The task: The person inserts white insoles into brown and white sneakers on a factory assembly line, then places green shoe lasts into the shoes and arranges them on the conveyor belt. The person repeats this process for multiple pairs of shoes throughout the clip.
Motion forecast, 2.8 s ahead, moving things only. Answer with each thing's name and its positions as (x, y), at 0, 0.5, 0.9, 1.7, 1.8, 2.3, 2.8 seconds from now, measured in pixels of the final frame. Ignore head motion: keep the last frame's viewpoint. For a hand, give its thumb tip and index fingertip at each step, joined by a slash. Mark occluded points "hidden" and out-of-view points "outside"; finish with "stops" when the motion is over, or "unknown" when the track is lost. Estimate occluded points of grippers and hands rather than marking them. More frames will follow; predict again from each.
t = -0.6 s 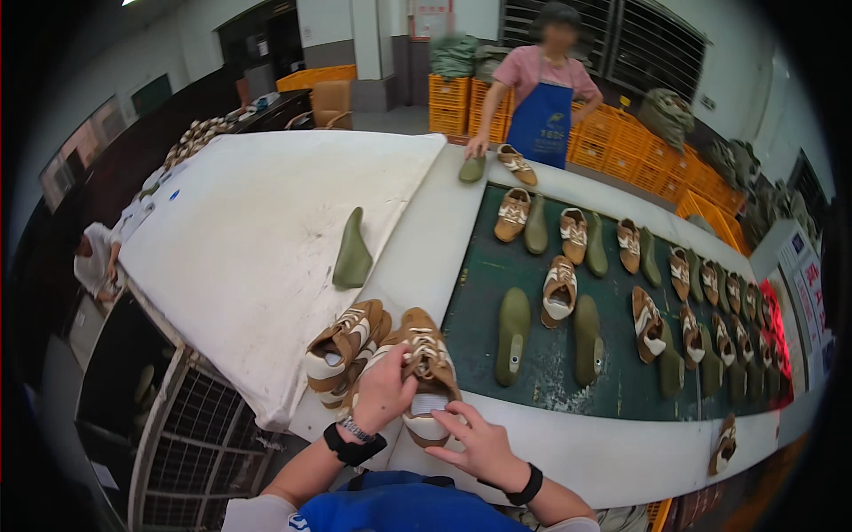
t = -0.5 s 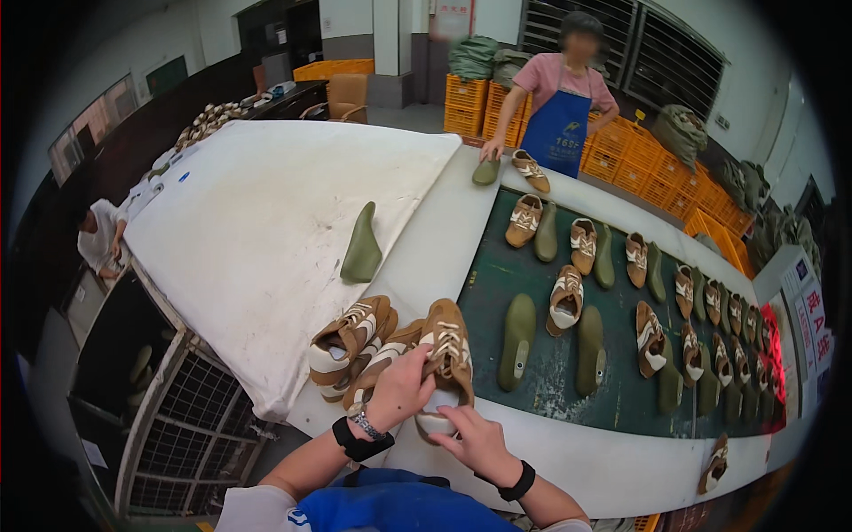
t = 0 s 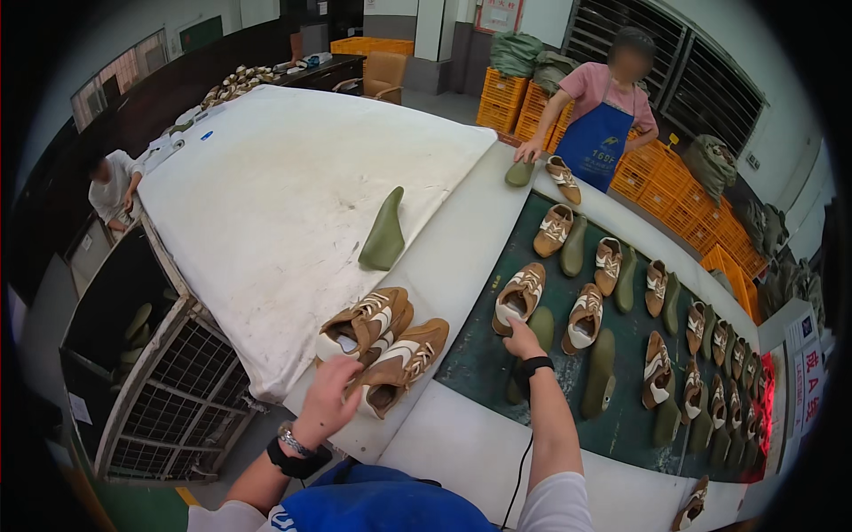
bunch of brown and white sneakers: (382, 346) (379, 350) (371, 363) (328, 346) (325, 343) (280, 329) (280, 327)
green shoe last: (383, 234) (383, 234) (383, 234) (383, 234) (383, 234) (381, 232) (446, 296)
left hand: (363, 390)/(361, 362) (352, 305)/(345, 312) (350, 347)/(367, 357) (329, 339)/(329, 319) (324, 336)/(321, 317) (259, 331)/(273, 333) (261, 317)/(273, 318)
right hand: (506, 337)/(507, 317) (422, 370)/(437, 367) (410, 372)/(411, 365) (322, 354)/(347, 335) (321, 350)/(343, 331) (361, 247)/(398, 234) (432, 333)/(461, 308)

